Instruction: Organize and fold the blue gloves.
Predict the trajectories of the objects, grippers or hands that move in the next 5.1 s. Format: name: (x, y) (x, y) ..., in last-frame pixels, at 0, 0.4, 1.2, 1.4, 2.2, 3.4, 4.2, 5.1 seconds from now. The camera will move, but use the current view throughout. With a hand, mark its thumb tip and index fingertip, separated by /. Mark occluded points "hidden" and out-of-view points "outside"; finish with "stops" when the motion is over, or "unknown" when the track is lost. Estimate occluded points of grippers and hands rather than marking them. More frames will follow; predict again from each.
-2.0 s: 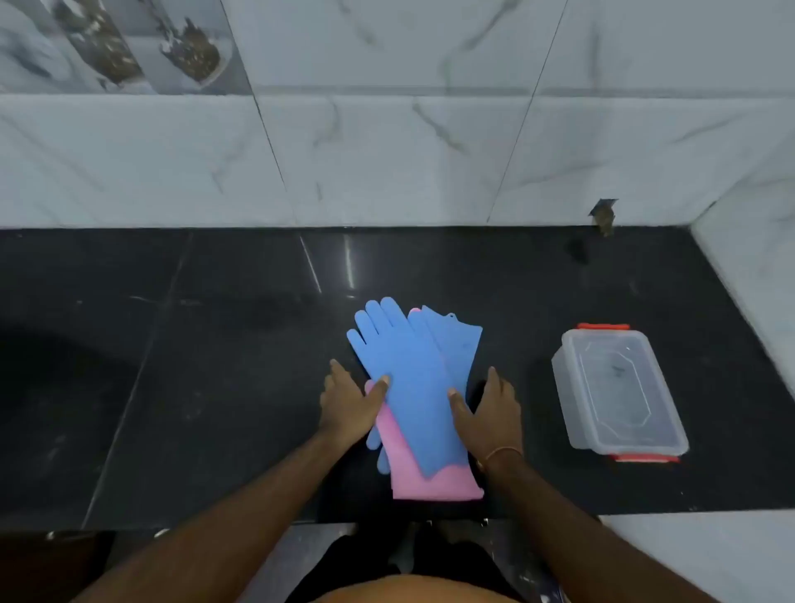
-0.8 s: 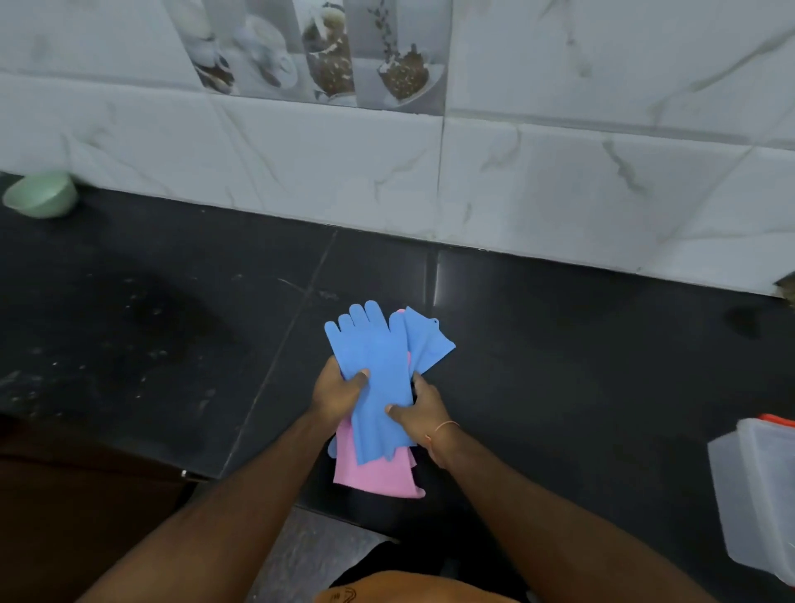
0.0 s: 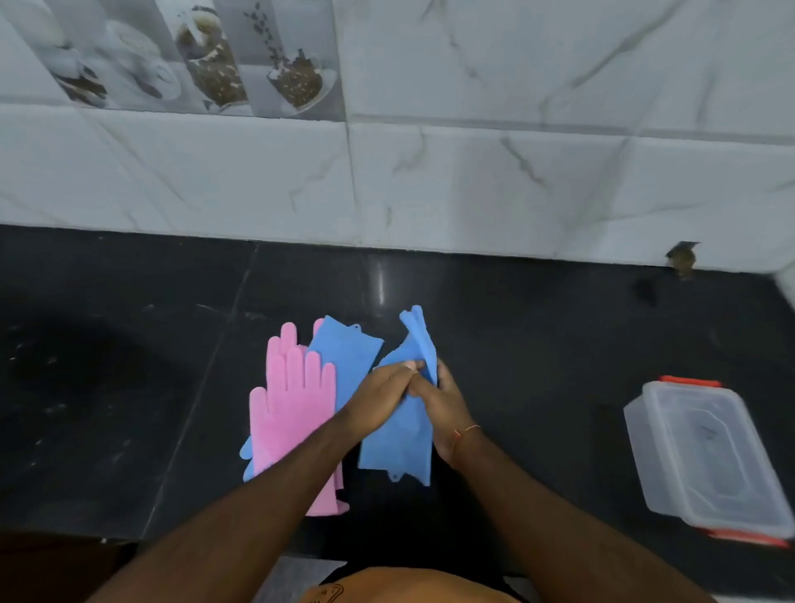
blue rubber glove: (405, 416) (498, 427) (547, 433) stops
blue rubber glove: (343, 367) (343, 367) (343, 367) (343, 367) (343, 367) (316, 389) (381, 337) (449, 419)
pink rubber glove: (293, 425) (293, 425) (293, 425) (293, 425) (293, 425) (280, 423) (300, 386) (300, 386)
left hand: (412, 362)/(435, 370) (480, 412)/(481, 391) (541, 450)/(526, 384) (545, 448)/(528, 386) (481, 441)/(473, 389) (290, 413)/(279, 382) (378, 338)/(408, 343) (445, 369)/(425, 350)
right hand: (406, 372)/(407, 357) (503, 412)/(504, 399) (542, 416)/(550, 381) (542, 420)/(547, 387) (477, 418)/(482, 377) (329, 377)/(325, 378) (421, 364)/(407, 361) (475, 470)/(481, 465)

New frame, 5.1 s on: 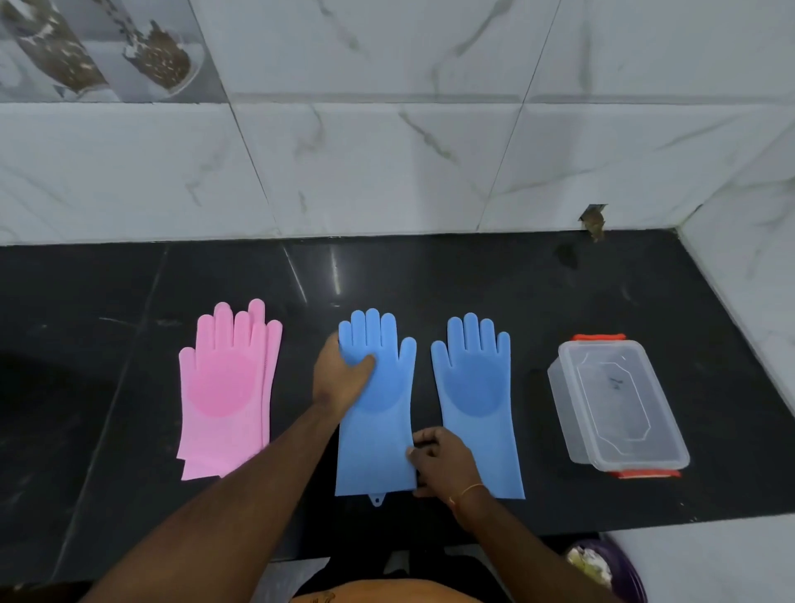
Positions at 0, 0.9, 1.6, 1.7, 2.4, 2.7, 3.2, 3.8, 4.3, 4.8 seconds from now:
blue rubber glove: (478, 400) (478, 400) (478, 400) (478, 400) (478, 400) (480, 415) (475, 408) (394, 400) (381, 398) (378, 400)
blue rubber glove: (376, 404) (384, 403) (389, 407) (390, 407) (402, 397) (402, 397) (402, 397) (402, 397) (402, 397) hidden
left hand: (373, 354)/(353, 338) (410, 397)/(402, 356) (409, 399)/(401, 360) (394, 396)/(388, 362) (390, 408)/(387, 391) (523, 369)/(513, 361) (500, 351)/(494, 349) (352, 342)/(347, 357) (337, 347)/(333, 353) (347, 350)/(337, 350)
right hand: (407, 450)/(413, 444) (416, 448)/(422, 444) (421, 452)/(430, 442) (440, 454)/(445, 447) (522, 486)/(530, 467) (521, 480)/(531, 463) (498, 473)/(508, 478) (393, 483)/(381, 465) (369, 482)/(354, 466) (374, 474)/(373, 455)

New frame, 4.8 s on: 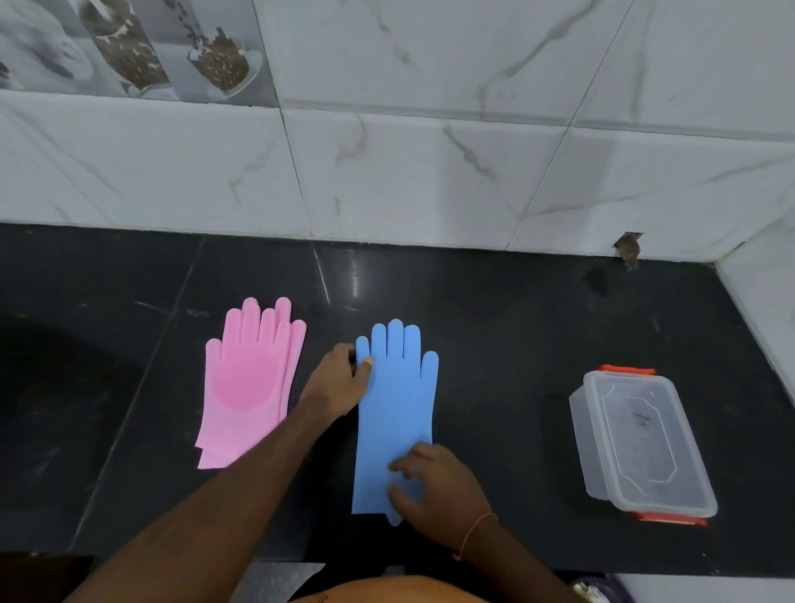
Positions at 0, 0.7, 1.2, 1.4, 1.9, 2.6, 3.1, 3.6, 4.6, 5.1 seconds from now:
blue rubber glove: (395, 410) (396, 416) (398, 417) (396, 417) (395, 418) (402, 460) (403, 426) (403, 427) (402, 423) (387, 409)
blue rubber glove: hidden hidden hidden hidden hidden hidden (404, 436) (405, 438) (403, 434) (388, 418)
left hand: (368, 358)/(358, 356) (364, 449)/(357, 463) (362, 455)/(359, 466) (357, 453)/(355, 463) (344, 455)/(356, 445) (361, 512)/(373, 506) (363, 432)/(367, 445) (376, 431)/(369, 447) (385, 413)/(379, 411) (374, 401)/(354, 401)
right hand: (387, 486)/(386, 466) (425, 443)/(434, 452) (430, 443)/(437, 454) (424, 450)/(433, 457) (443, 446)/(428, 439) (440, 504)/(437, 500) (437, 436)/(441, 447) (435, 433)/(448, 447) (423, 424)/(428, 419) (414, 409)/(426, 411)

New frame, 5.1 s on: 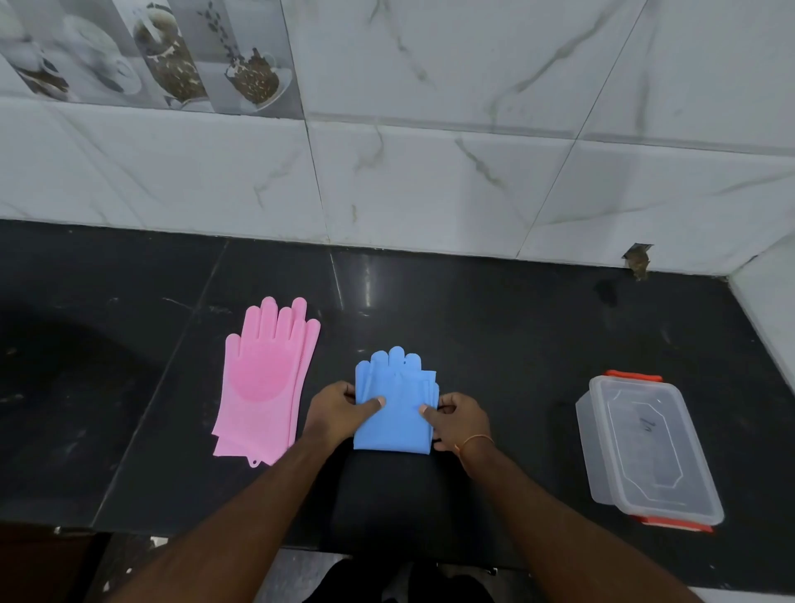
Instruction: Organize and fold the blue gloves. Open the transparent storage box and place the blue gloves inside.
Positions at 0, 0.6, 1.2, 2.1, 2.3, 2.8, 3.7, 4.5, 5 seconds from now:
blue rubber glove: (395, 405) (394, 406) (380, 395) stops
transparent storage box with red latches: (645, 453) (645, 453) (645, 453) (554, 408) (527, 395) (514, 395) (506, 397) (512, 399) (515, 395)
transparent plastic lid: (656, 449) (656, 449) (656, 449) (559, 403) (531, 390) (517, 390) (510, 390) (525, 325) (502, 318)
left hand: (383, 398)/(364, 397) (389, 394)/(348, 372) (536, 365)/(533, 329) (497, 366)/(489, 393) (472, 368)/(438, 386) (443, 364)/(421, 387) (485, 424)/(469, 350) (487, 426)/(467, 354) (492, 411)/(466, 356)
right hand: (421, 407)/(433, 409) (416, 404)/(437, 400) (562, 476)/(542, 511) (627, 398)/(605, 412) (587, 376)/(569, 391) (582, 380)/(562, 400) (530, 445)/(493, 357) (529, 309)/(528, 311) (511, 294)/(499, 296)

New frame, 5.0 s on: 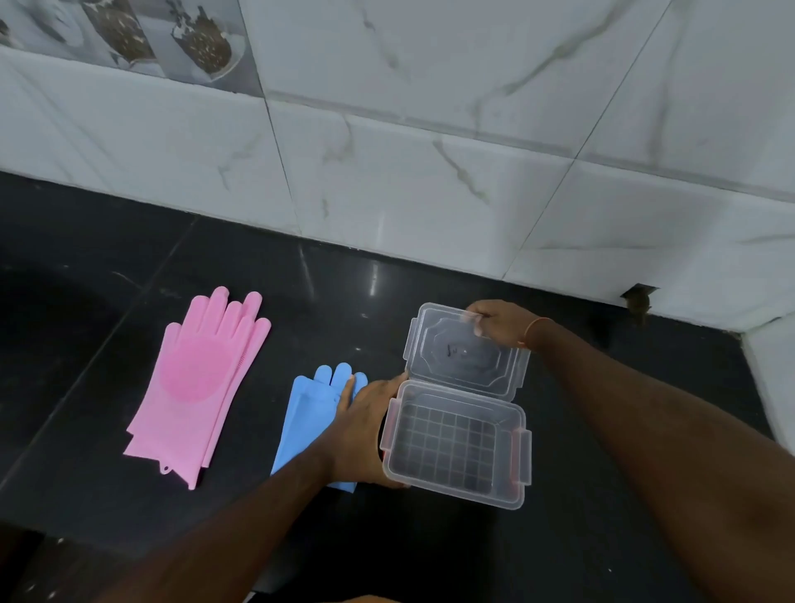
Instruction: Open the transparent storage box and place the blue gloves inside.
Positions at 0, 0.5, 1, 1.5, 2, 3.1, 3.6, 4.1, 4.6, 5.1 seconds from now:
blue rubber glove: (311, 418) (311, 418) (332, 427) (330, 433) (335, 441) (441, 392) (459, 435) (463, 446) (450, 451) (452, 453)
blue rubber glove: hidden hidden (359, 434) (340, 446) (334, 448) (432, 417) (454, 462) (457, 476) (446, 473) (450, 472)
left hand: (421, 463)/(412, 390) (421, 469)/(408, 377) (329, 434)/(297, 374) (287, 438)/(284, 435) (316, 424)/(305, 412) (409, 385)/(407, 353) (431, 449)/(418, 404) (448, 457)/(470, 421) (424, 440)/(433, 431) (445, 440)/(447, 430)
right hand: (480, 324)/(469, 324) (471, 309)/(458, 307) (356, 385)/(362, 350) (322, 436)/(333, 358) (336, 431)/(334, 358) (458, 434)/(473, 404) (493, 464)/(518, 430) (483, 468)/(467, 423) (447, 456)/(451, 438) (469, 444)/(461, 428)

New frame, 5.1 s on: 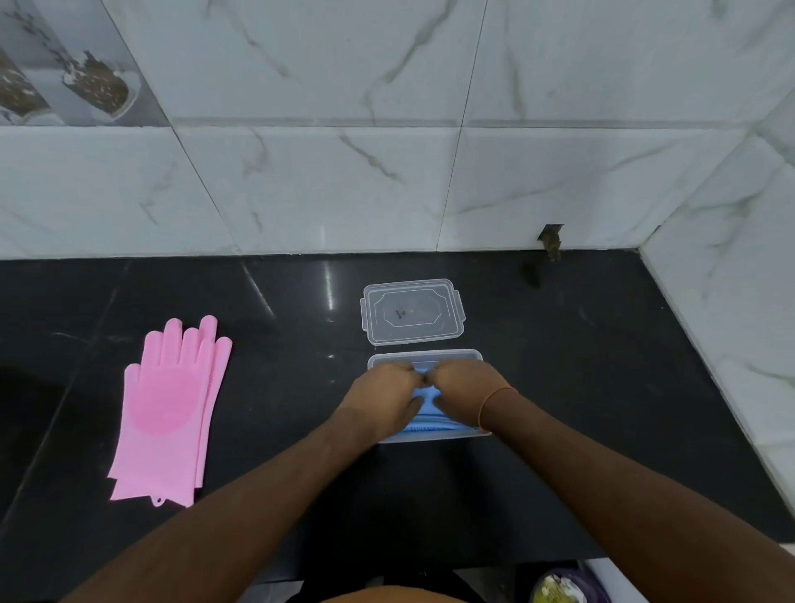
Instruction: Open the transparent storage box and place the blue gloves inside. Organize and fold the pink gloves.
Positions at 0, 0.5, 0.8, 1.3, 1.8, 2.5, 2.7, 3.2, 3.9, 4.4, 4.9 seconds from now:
blue rubber glove: (429, 408) (554, 421) stops
blue rubber glove: (429, 421) (548, 432) stops
pink rubber glove: (161, 409) (161, 409) (161, 409) (161, 409) (161, 409) (163, 413) (168, 414) (193, 402) (340, 411) (379, 412) (392, 418)
transparent storage box with red latches: (427, 397) (429, 394) (475, 395) (547, 416) (566, 413) stops
left hand: (415, 392)/(416, 385) (407, 410)/(411, 417) (448, 382)/(455, 382) (526, 396)/(525, 402) (411, 407)/(410, 359) (139, 415)/(119, 390) (149, 408)/(143, 405) (182, 372)/(171, 371) (310, 413)/(316, 382) (372, 422)/(366, 373) (386, 422)/(367, 369)
right hand: (438, 391)/(428, 381) (462, 370)/(449, 343) (515, 404)/(526, 362) (600, 436)/(615, 398) (420, 414)/(418, 369) (198, 400)/(208, 389) (195, 390)/(204, 394) (208, 376)/(213, 363) (372, 383)/(363, 368) (385, 425)/(397, 421) (431, 455)/(428, 448)

